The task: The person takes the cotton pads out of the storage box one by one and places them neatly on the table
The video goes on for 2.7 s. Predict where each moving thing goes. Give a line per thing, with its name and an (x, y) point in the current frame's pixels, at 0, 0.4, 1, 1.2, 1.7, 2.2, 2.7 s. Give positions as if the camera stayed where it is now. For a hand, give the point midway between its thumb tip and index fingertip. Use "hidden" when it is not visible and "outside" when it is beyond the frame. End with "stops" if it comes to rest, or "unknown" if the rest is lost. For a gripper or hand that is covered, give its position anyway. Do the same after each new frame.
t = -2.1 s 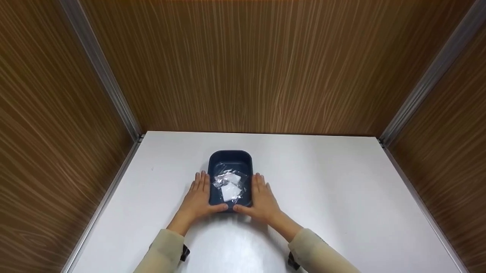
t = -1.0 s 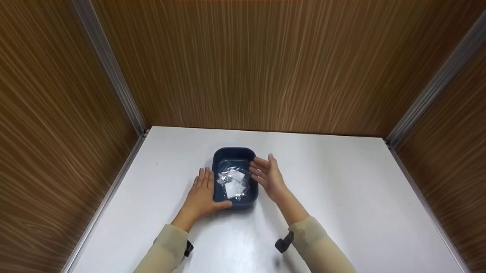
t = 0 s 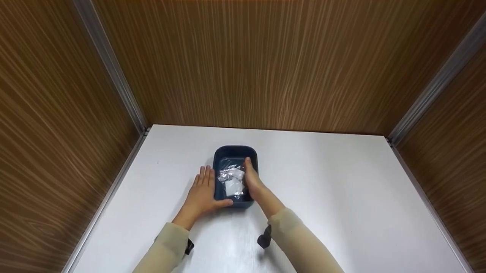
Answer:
right hand: (250, 159) (248, 162) (236, 171) (235, 173) (234, 175) (237, 171) (241, 164)

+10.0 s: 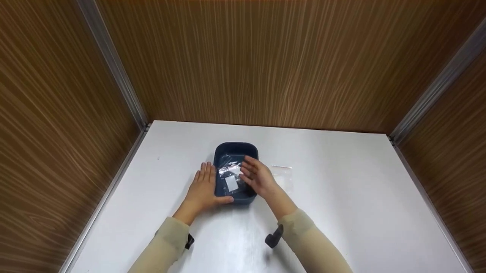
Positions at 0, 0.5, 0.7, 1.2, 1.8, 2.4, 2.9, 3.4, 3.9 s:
cotton pad in clear zip bag: (233, 180) (233, 180) (231, 180) (228, 179) (227, 180) (227, 181) (226, 179) (228, 173) (234, 167)
right hand: (251, 156) (247, 160) (247, 162) (244, 165) (237, 171) (235, 172) (236, 171) (239, 165) (245, 160)

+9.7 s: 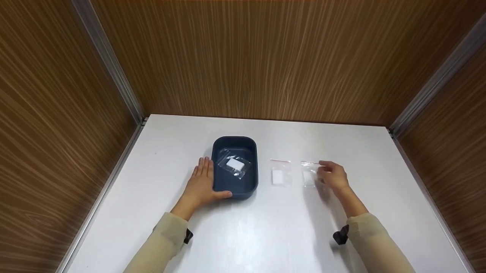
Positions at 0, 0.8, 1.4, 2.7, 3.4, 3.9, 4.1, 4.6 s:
right hand: (323, 164) (272, 151) (248, 151) (243, 160) (240, 163) (244, 157) (245, 157) (237, 160)

